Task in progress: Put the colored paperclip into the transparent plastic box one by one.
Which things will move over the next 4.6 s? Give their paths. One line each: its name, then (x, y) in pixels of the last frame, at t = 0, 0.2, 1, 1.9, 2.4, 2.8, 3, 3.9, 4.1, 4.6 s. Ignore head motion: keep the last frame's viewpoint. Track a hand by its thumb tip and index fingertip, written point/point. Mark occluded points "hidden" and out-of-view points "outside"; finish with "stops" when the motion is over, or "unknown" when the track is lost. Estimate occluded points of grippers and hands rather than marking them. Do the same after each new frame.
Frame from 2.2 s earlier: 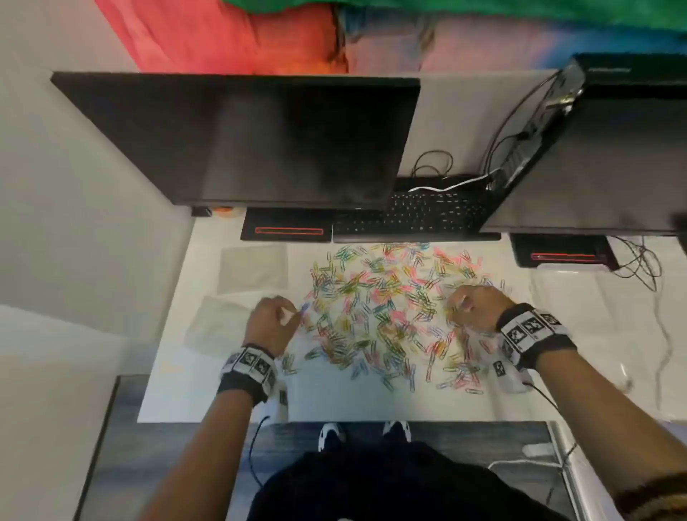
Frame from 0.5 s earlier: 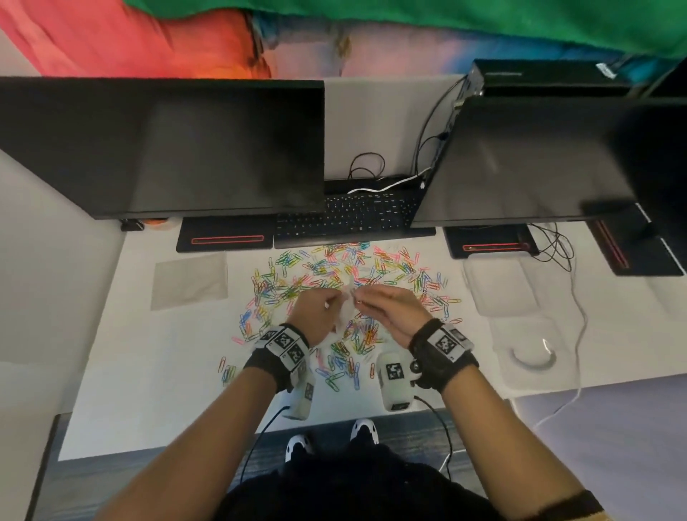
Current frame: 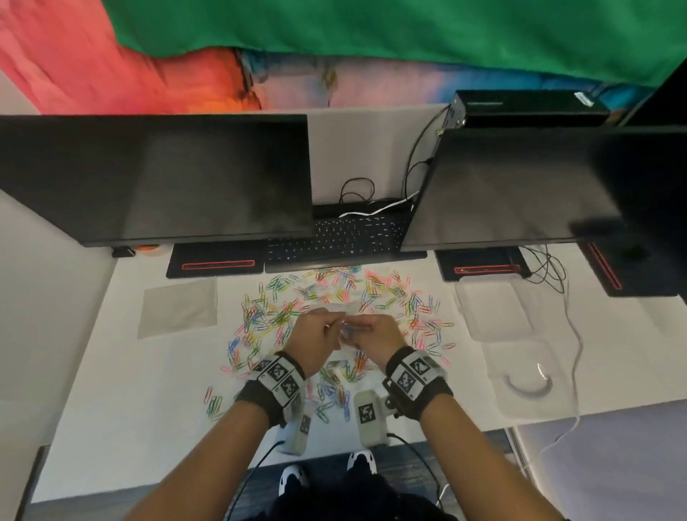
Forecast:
small clear plastic bag: (342, 331) (351, 327) (344, 319) (356, 331) (361, 339) (365, 338) (365, 335) (348, 325) (343, 328) (342, 332)
left hand: (340, 319)/(349, 319) (340, 314)/(352, 308) (326, 308)/(338, 311) (341, 314)/(347, 322) (352, 313)/(366, 313) (360, 311)/(372, 308) (357, 310)/(370, 303) (336, 302)/(346, 295) (329, 304)/(339, 298) (328, 307)/(338, 299)
right hand: (342, 338)/(342, 325) (362, 321)/(357, 310) (389, 362)/(421, 334) (412, 318)/(410, 310) (365, 326)/(365, 317) (367, 323)/(365, 328) (374, 317)/(365, 315) (397, 413)/(417, 366) (391, 373)/(414, 340) (396, 345)/(392, 342)

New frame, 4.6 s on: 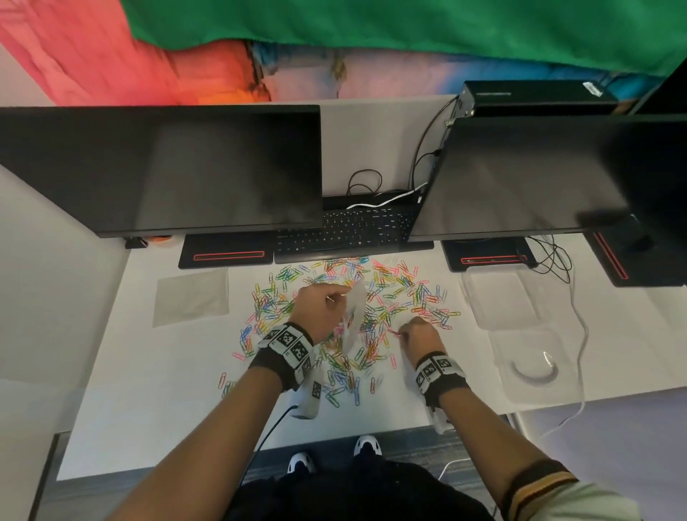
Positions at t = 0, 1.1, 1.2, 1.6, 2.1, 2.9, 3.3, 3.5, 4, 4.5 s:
small clear plastic bag: (353, 318) (380, 328) (383, 329) (386, 332) (383, 307) (373, 307) (388, 310) (397, 311) (393, 317) (371, 295)
left hand: (338, 295)/(348, 288) (380, 296)/(389, 291) (378, 297)/(387, 293) (382, 299)/(391, 294) (366, 287)/(375, 280) (366, 287)/(376, 287) (381, 289)/(390, 285) (389, 290)/(397, 285) (384, 291)/(391, 284) (354, 279)/(362, 269)
right hand: (404, 334)/(399, 331) (386, 304)/(383, 303) (385, 301)/(387, 311) (395, 301)/(386, 310) (433, 315)/(441, 297) (414, 322)/(415, 319) (405, 294)/(397, 289) (402, 305)/(397, 298) (395, 300)/(388, 306) (423, 356)/(440, 313)

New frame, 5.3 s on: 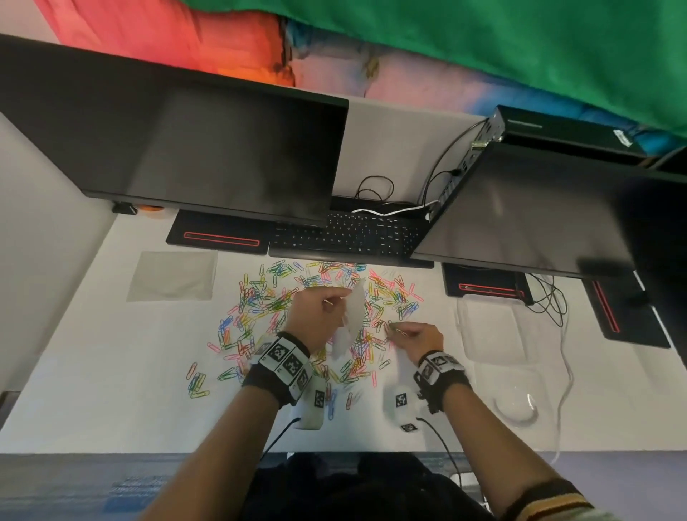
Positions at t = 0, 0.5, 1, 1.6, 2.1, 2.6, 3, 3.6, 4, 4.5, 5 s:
small clear plastic bag: (350, 320) (369, 325) (371, 329) (369, 318) (360, 303) (360, 303) (363, 310) (369, 322) (367, 315) (348, 287) (343, 297)
left hand: (340, 301)/(349, 290) (366, 303)/(370, 294) (372, 300)/(380, 293) (371, 291)/(376, 283) (349, 285)/(360, 289) (349, 288)/(361, 298) (354, 292)/(363, 291) (366, 294)/(374, 288) (357, 294)/(363, 286) (334, 277)/(344, 271) (328, 284)/(335, 276)
right hand: (387, 332)/(391, 326) (379, 310)/(376, 301) (374, 307)/(373, 302) (377, 298)/(365, 304) (409, 284)/(404, 277) (397, 312)/(391, 306) (407, 297)/(403, 293) (371, 310)/(367, 298) (383, 300)/(367, 303) (390, 289)/(405, 274) (381, 300)/(369, 290)

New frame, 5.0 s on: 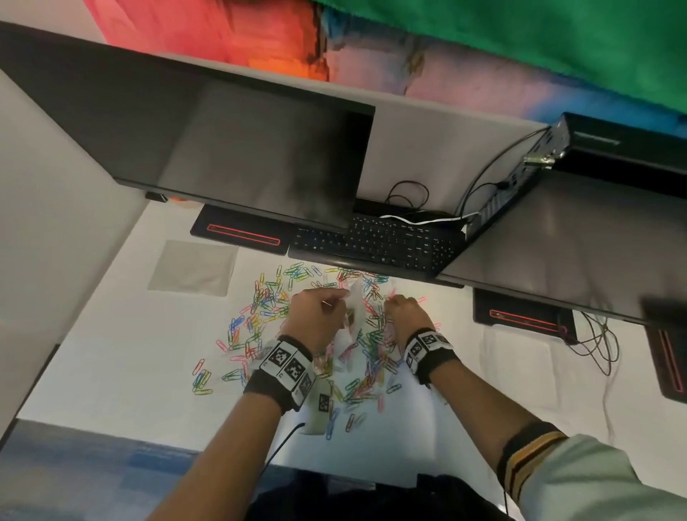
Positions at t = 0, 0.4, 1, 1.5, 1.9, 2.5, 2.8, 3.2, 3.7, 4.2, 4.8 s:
small clear plastic bag: (353, 318) (360, 322) (369, 335) (366, 327) (363, 316) (347, 310) (352, 312) (360, 319) (362, 329) (351, 313) (364, 322)
left hand: (339, 302)/(348, 293) (346, 305)/(356, 297) (372, 305)/(380, 306) (365, 303)/(375, 295) (351, 293)/(361, 287) (333, 290)/(344, 283) (340, 293)/(350, 285) (351, 299)/(363, 293) (360, 300)/(369, 293) (341, 294)/(355, 290) (352, 308)/(363, 300)
right hand: (399, 318)/(388, 305) (393, 309)/(394, 301) (377, 321)/(375, 302) (379, 308)/(369, 314) (376, 288)/(374, 285) (381, 349)/(380, 319) (394, 332)/(388, 329) (403, 301)/(402, 288) (373, 310)/(362, 311) (398, 314)/(404, 292) (401, 339)/(396, 339)

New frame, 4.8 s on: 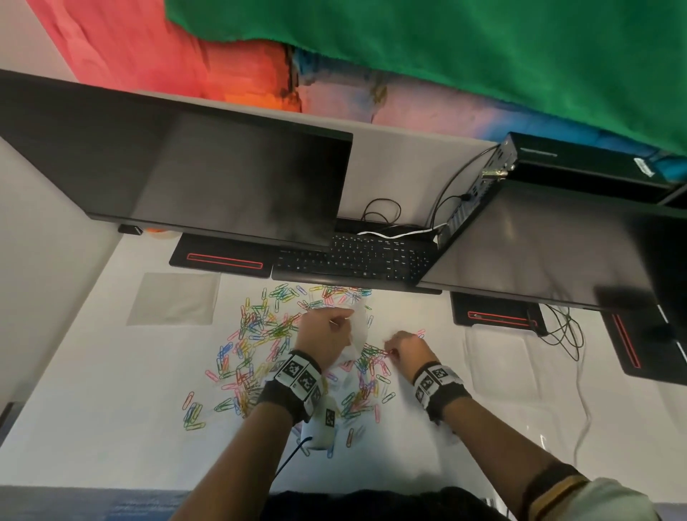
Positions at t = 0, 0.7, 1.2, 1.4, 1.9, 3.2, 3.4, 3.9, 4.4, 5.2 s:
small clear plastic bag: (355, 333) (359, 343) (361, 342) (360, 335) (347, 333) (358, 351) (356, 349) (355, 348) (325, 340) (316, 355)
left hand: (343, 321)/(352, 313) (356, 320)/(363, 316) (359, 319)/(365, 312) (350, 317)/(358, 311) (333, 318)/(342, 310) (354, 325)/(360, 319) (354, 324)/(362, 319) (346, 324)/(352, 312) (310, 317)/(322, 313) (312, 332)/(319, 330)
right hand: (390, 348)/(385, 349) (369, 330)/(364, 322) (370, 325)/(359, 332) (381, 317)/(369, 314) (365, 366)/(376, 337) (360, 338)/(358, 326) (359, 331)/(355, 323) (370, 330)/(353, 332) (371, 354)/(377, 336) (369, 332)/(364, 326)

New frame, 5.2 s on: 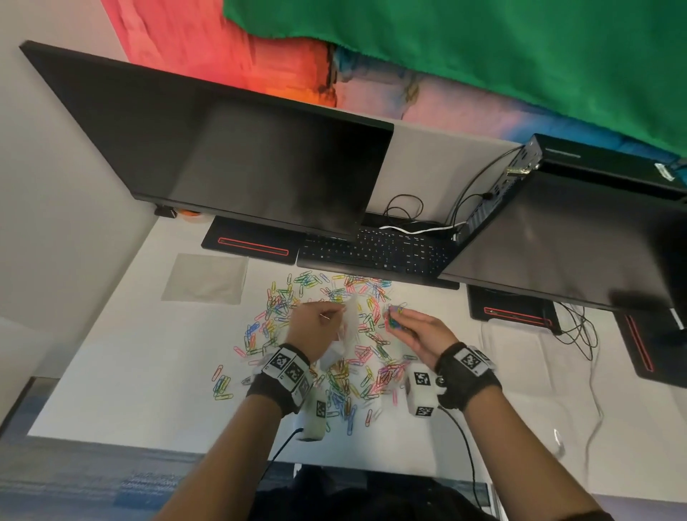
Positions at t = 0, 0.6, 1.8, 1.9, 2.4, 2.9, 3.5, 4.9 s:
small clear plastic bag: (343, 334) (359, 331) (338, 333) (338, 333) (339, 335) (343, 340) (337, 333) (341, 341)
left hand: (340, 312)/(347, 311) (355, 313)/(360, 309) (327, 317)/(336, 310) (326, 318)/(335, 310) (329, 323)/(338, 315) (339, 324)/(345, 319) (326, 316)/(334, 310) (339, 321)/(347, 318)
right hand: (394, 315)/(389, 310) (358, 324)/(350, 318) (371, 390)/(386, 346) (371, 400)/(374, 357) (376, 361)/(377, 354) (345, 332)/(344, 323) (392, 395)/(402, 367) (350, 327)/(347, 320)

